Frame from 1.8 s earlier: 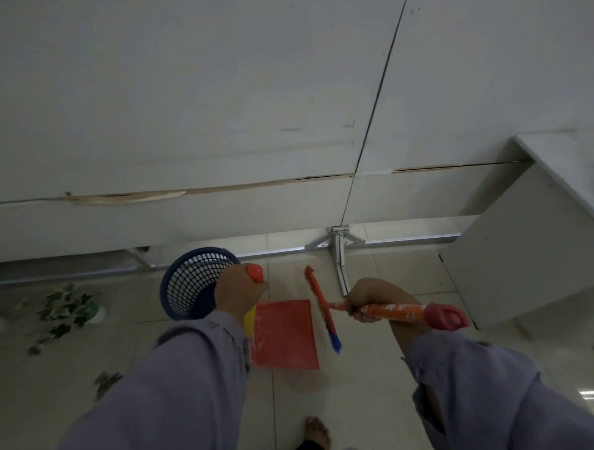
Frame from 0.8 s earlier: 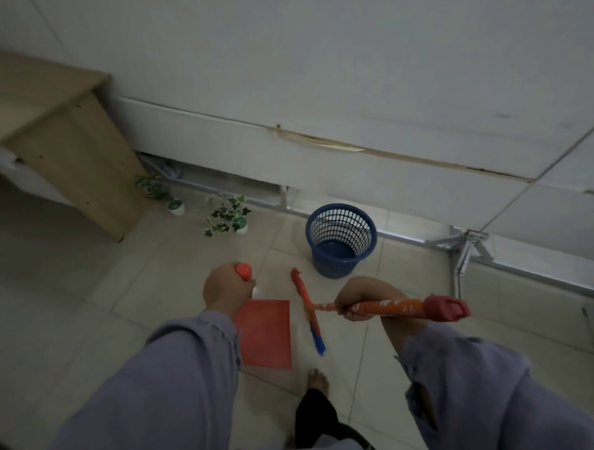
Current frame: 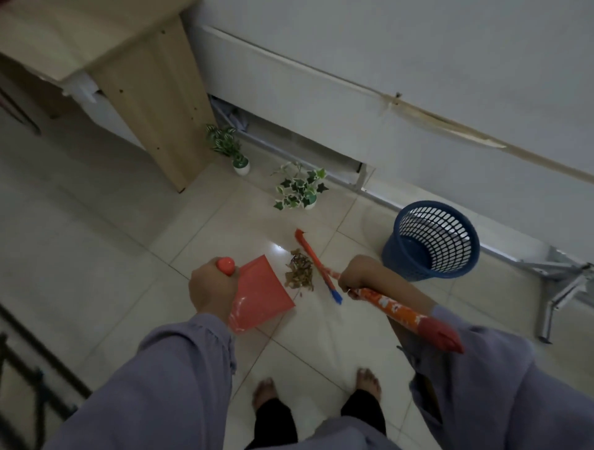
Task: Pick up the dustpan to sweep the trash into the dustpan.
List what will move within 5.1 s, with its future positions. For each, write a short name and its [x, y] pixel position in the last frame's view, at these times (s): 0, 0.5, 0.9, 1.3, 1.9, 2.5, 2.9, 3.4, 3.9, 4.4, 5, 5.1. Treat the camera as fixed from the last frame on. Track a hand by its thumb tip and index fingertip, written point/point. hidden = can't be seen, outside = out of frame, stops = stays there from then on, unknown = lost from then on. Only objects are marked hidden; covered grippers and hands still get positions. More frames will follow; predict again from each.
red dustpan with yellow handle: [257, 293] [239, 288] [236, 295] [226, 301] [216, 293] [218, 287] [220, 296] [225, 311] [219, 330] [215, 343] [211, 335] [211, 330]
orange floral-handled broom: [357, 290] [294, 310] [297, 299] [281, 318] [268, 308] [263, 312] [297, 305] [291, 337] [313, 342] [290, 370] [277, 368] [281, 352]
pile of dry leaf scraps: [300, 271] [293, 270] [268, 286] [260, 295] [245, 291] [247, 295] [244, 299] [250, 309] [236, 318] [238, 324] [240, 318] [239, 313]
left hand: [234, 268]/[231, 268] [217, 269]/[210, 272] [208, 273]/[201, 279] [198, 274]/[191, 281] [189, 277]/[182, 278] [190, 288]/[187, 285] [188, 295]/[187, 288] [193, 311]/[191, 308] [183, 332]/[181, 326] [185, 349]/[183, 344] [176, 327]/[173, 326] [177, 324]/[174, 321]
right hand: [346, 286]/[349, 291] [289, 303]/[289, 304] [288, 296]/[293, 300] [270, 315]/[274, 315] [257, 302]/[262, 304] [254, 306]/[257, 310] [282, 299]/[289, 299] [278, 332]/[284, 331] [299, 338]/[305, 334] [275, 368]/[280, 359] [264, 365]/[269, 359] [265, 348]/[273, 340]

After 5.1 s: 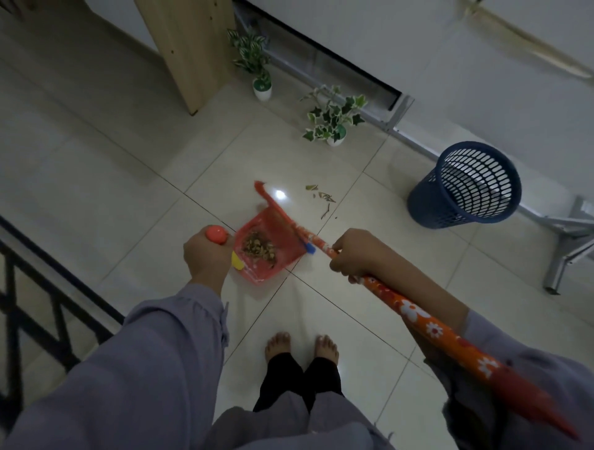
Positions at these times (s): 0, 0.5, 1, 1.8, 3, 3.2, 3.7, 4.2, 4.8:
red dustpan with yellow handle: [265, 246] [272, 243] [296, 220] [312, 217] [274, 191] [274, 190] [251, 181] [242, 188] [239, 186]
orange floral-handled broom: [351, 269] [337, 275] [386, 243] [380, 255] [349, 202] [340, 205] [336, 182] [305, 205] [293, 208]
pile of dry leaf scraps: [259, 248] [267, 245] [289, 221] [308, 219] [269, 193] [269, 190] [246, 184] [239, 189] [235, 187]
left hand: [231, 237]/[225, 234] [239, 240]/[235, 237] [273, 210]/[265, 211] [291, 210]/[283, 211] [244, 180]/[236, 179] [242, 178]/[235, 178] [216, 163]/[208, 165] [208, 179]/[201, 179] [208, 177]/[204, 176]
right hand: [335, 264]/[338, 258] [324, 270]/[326, 270] [377, 237]/[379, 236] [373, 250]/[375, 248] [340, 197]/[341, 198] [333, 201]/[333, 196] [322, 177]/[326, 180] [294, 201]/[297, 203] [284, 205]/[285, 207]

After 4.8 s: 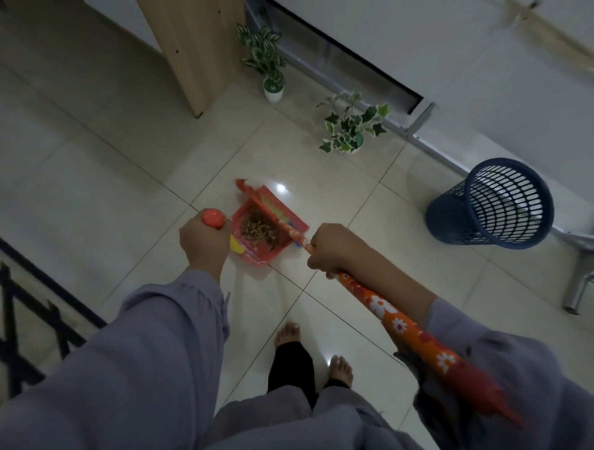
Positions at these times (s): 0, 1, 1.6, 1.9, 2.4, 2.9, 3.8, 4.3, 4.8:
red dustpan with yellow handle: [264, 228] [333, 196] [325, 207] [299, 231] [279, 316] [272, 320] [338, 259] [388, 202] [384, 184]
orange floral-handled broom: [329, 264] [419, 242] [409, 263] [409, 270] [411, 326] [378, 340] [481, 296] [500, 211] [477, 221]
pile of dry leaf scraps: [259, 230] [328, 197] [318, 209] [292, 233] [270, 320] [264, 325] [330, 262] [379, 204] [378, 185]
left hand: [229, 220]/[224, 218] [304, 183]/[301, 182] [296, 196]/[291, 193] [264, 224]/[258, 219] [237, 306]/[231, 298] [229, 314]/[223, 308] [302, 239]/[294, 234] [361, 186]/[355, 183] [358, 168]/[351, 166]
right hand: [320, 260]/[320, 263] [410, 237]/[406, 236] [396, 256]/[394, 253] [395, 261]/[393, 261] [396, 318]/[403, 319] [363, 339]/[368, 336] [463, 297]/[466, 298] [496, 203]/[491, 210] [470, 216]/[467, 225]

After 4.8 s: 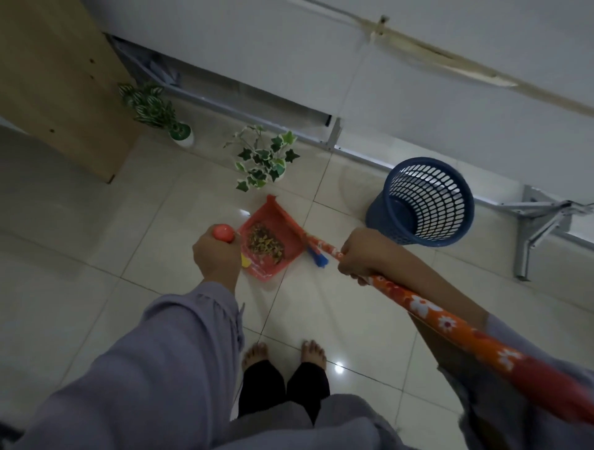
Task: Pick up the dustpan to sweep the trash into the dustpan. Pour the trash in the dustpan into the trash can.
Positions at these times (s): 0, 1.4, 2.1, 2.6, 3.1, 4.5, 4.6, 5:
red dustpan with yellow handle: [271, 241] [317, 313] outside outside outside outside outside outside
orange floral-handled broom: [358, 270] [555, 412] outside outside outside outside outside outside
pile of dry leaf scraps: [265, 244] [306, 317] outside outside hidden hidden hidden hidden
left hand: [237, 235]/[231, 232] [248, 222]/[232, 225] outside outside outside outside outside outside
right hand: [349, 267]/[351, 274] [503, 383]/[543, 428] outside outside outside outside outside outside

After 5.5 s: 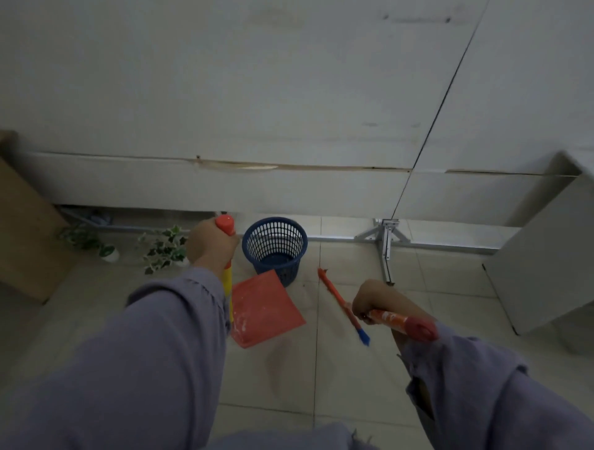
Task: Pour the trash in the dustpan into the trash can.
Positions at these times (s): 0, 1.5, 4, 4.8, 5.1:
red dustpan with yellow handle: [263, 309] [272, 294] [301, 299] [295, 187] [295, 190]
orange floral-handled broom: [368, 315] [336, 300] [412, 297] [382, 253] [385, 253]
left hand: [239, 235]/[230, 235] [256, 283]/[251, 287] [238, 238]/[223, 238] [288, 197]/[290, 196] [291, 225]/[301, 219]
right hand: [364, 318]/[365, 318] [331, 298]/[334, 299] [400, 304]/[399, 302] [382, 254]/[382, 251] [386, 255]/[384, 252]

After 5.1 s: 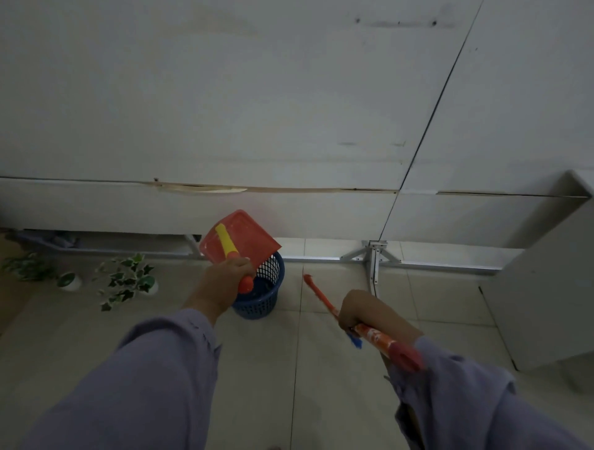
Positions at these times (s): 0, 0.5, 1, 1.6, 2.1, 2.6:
red dustpan with yellow handle: [241, 243] [254, 243] [312, 239] [352, 247] [336, 233] [327, 232]
orange floral-handled broom: [354, 325] [363, 307] [388, 237] [397, 183] [371, 171] [351, 185]
left hand: [236, 289]/[248, 281] [262, 265]/[265, 255] [308, 181]/[313, 158] [355, 196]/[359, 176] [337, 200]/[346, 194] [324, 206]/[330, 203]
right hand: [354, 330]/[354, 320] [357, 309]/[359, 307] [389, 232]/[377, 240] [389, 172]/[389, 178] [364, 166]/[364, 177] [345, 181]/[346, 190]

